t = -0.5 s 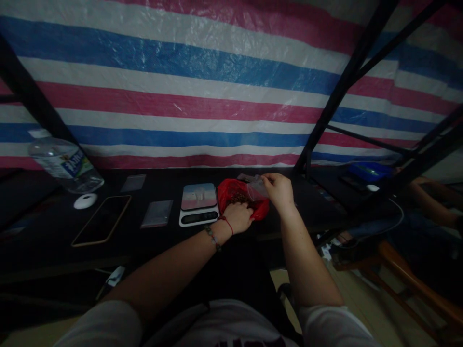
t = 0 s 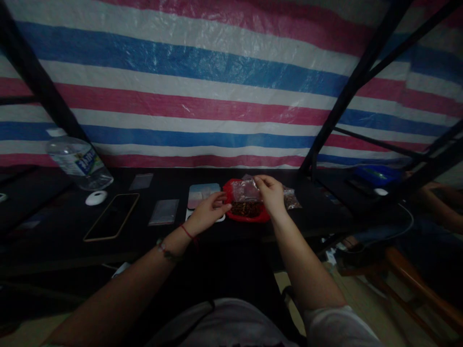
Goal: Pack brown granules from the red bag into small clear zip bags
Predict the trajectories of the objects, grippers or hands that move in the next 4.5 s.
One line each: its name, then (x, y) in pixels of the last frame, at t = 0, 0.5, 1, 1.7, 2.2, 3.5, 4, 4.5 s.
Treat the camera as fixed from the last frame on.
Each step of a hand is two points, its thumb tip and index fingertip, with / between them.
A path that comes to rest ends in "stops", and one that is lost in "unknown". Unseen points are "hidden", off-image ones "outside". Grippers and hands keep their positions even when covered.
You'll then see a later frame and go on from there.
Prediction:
small clear zip bag: (245, 191) (206, 220) (205, 226) (205, 226) (203, 221) (205, 224) (161, 188) (164, 211)
small clear zip bag for granules: (292, 200) (292, 200) (292, 200) (292, 200) (292, 200) (292, 200) (284, 188) (263, 197)
left hand: (231, 207)/(229, 195) (202, 217)/(203, 220) (203, 219)/(202, 223) (200, 217)/(200, 219) (196, 214)/(194, 217) (201, 219)/(203, 220) (158, 202)/(158, 201) (160, 216)/(161, 215)
right hand: (255, 179)/(252, 180) (211, 216)/(209, 207) (206, 219)/(206, 220) (207, 216)/(208, 217) (209, 212)/(210, 214) (205, 220)/(204, 220) (279, 185)/(284, 180) unknown

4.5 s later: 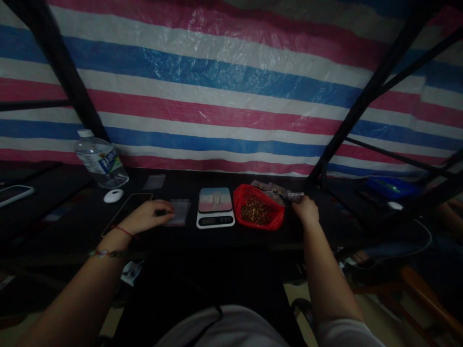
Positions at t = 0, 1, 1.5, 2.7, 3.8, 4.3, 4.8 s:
small clear zip bag for granules: (275, 202) (209, 226) (219, 239) (238, 196) (263, 194) (260, 193) (249, 196)
left hand: (174, 216)/(174, 215) (213, 222)/(210, 230) (223, 230)/(216, 240) (206, 210)/(205, 214) (200, 211)/(198, 215) (200, 212)/(198, 216) (209, 217)/(208, 216)

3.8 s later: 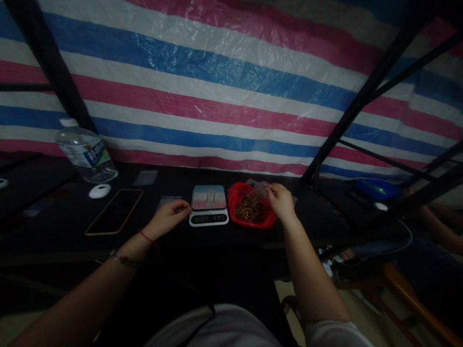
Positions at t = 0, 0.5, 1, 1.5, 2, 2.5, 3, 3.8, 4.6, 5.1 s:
small clear zip bag for granules: (258, 193) (255, 192) (244, 195) (210, 206) (168, 205) (171, 205) (172, 205) hidden hidden hidden
left hand: (193, 209)/(191, 213) (193, 210)/(191, 214) (202, 215)/(202, 214) (204, 213)/(203, 212) (162, 198)/(168, 194) (158, 211)/(166, 204) (165, 211)/(170, 207) (167, 215)/(171, 210) (166, 215)/(171, 216) (173, 213)/(175, 209)
right hand: (266, 190)/(261, 189) (265, 190)/(259, 188) (257, 188)/(254, 187) (224, 212)/(225, 207) (251, 201)/(248, 196) (245, 213)/(241, 204) (252, 205)/(248, 201) (274, 193)/(269, 187) (283, 199)/(284, 193) (289, 201)/(292, 199)

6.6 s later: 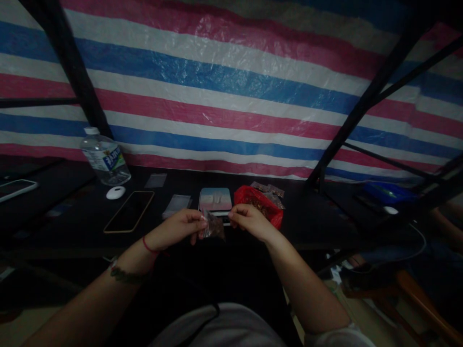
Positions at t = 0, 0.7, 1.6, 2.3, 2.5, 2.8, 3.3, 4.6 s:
small clear zip bag for granules: (213, 227) (217, 233) (218, 237) (218, 240) (218, 240) (215, 233) (210, 215) (274, 197)
left hand: (210, 223)/(205, 232) (222, 229)/(215, 240) (222, 238)/(218, 246) (222, 242)/(219, 250) (222, 241)/(218, 250) (212, 234)/(210, 244) (201, 213)/(202, 222) (245, 226)/(253, 220)
right hand: (227, 215)/(230, 222) (218, 237)/(219, 242) (212, 231)/(220, 242) (210, 235)/(217, 245) (214, 235)/(219, 244) (216, 234)/(219, 242) (219, 222)/(219, 208) (279, 206)/(281, 201)

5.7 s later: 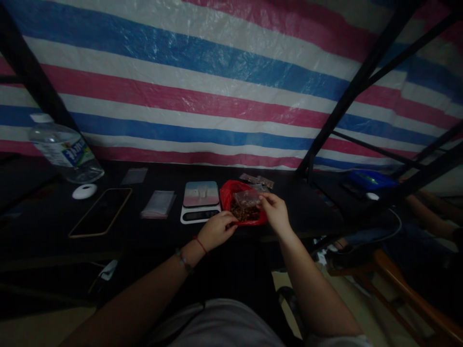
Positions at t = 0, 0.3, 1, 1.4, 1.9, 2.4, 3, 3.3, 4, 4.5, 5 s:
small clear zip bag for granules: (247, 200) (241, 190) (240, 184) (238, 178) (187, 194) (157, 185) (154, 202) (150, 206) stops
left hand: (236, 226)/(239, 224) (234, 223)/(239, 223) (235, 223)/(240, 222) (225, 212)/(221, 197) (195, 199)/(194, 202) (164, 189)/(162, 188) (158, 211)/(159, 214) unknown
right hand: (259, 196)/(257, 195) (252, 185)/(249, 184) (252, 180)/(246, 178) (253, 174)/(249, 175) (214, 202)/(214, 198) (231, 192)/(230, 192) (237, 208)/(237, 195) (234, 213)/(233, 197) (238, 207)/(233, 200) stops

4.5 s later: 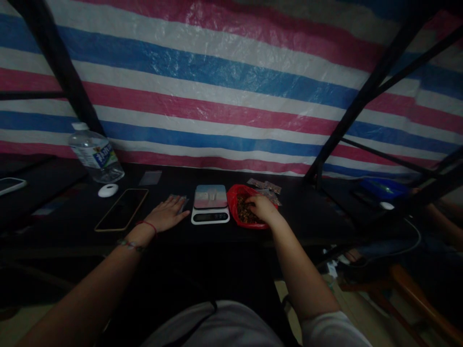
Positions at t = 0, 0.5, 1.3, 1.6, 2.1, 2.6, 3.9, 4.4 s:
small zip bag of brown granules: (271, 196) (271, 196) (273, 196) (278, 191) (214, 207) (207, 220) (215, 232) (214, 233)
left hand: (189, 213)/(185, 199) (187, 207)/(183, 197) (181, 208)/(185, 198) (181, 192)/(178, 184) (204, 206)/(202, 213) (211, 218)/(205, 224) (217, 225)/(215, 233) (216, 223)/(214, 233)
right hand: (250, 207)/(245, 202) (248, 209)/(244, 202) (277, 201)/(280, 202) (283, 192)/(283, 193) (230, 208)/(230, 199) (211, 223)/(217, 222) (212, 232)/(219, 236) (216, 229)/(219, 236)

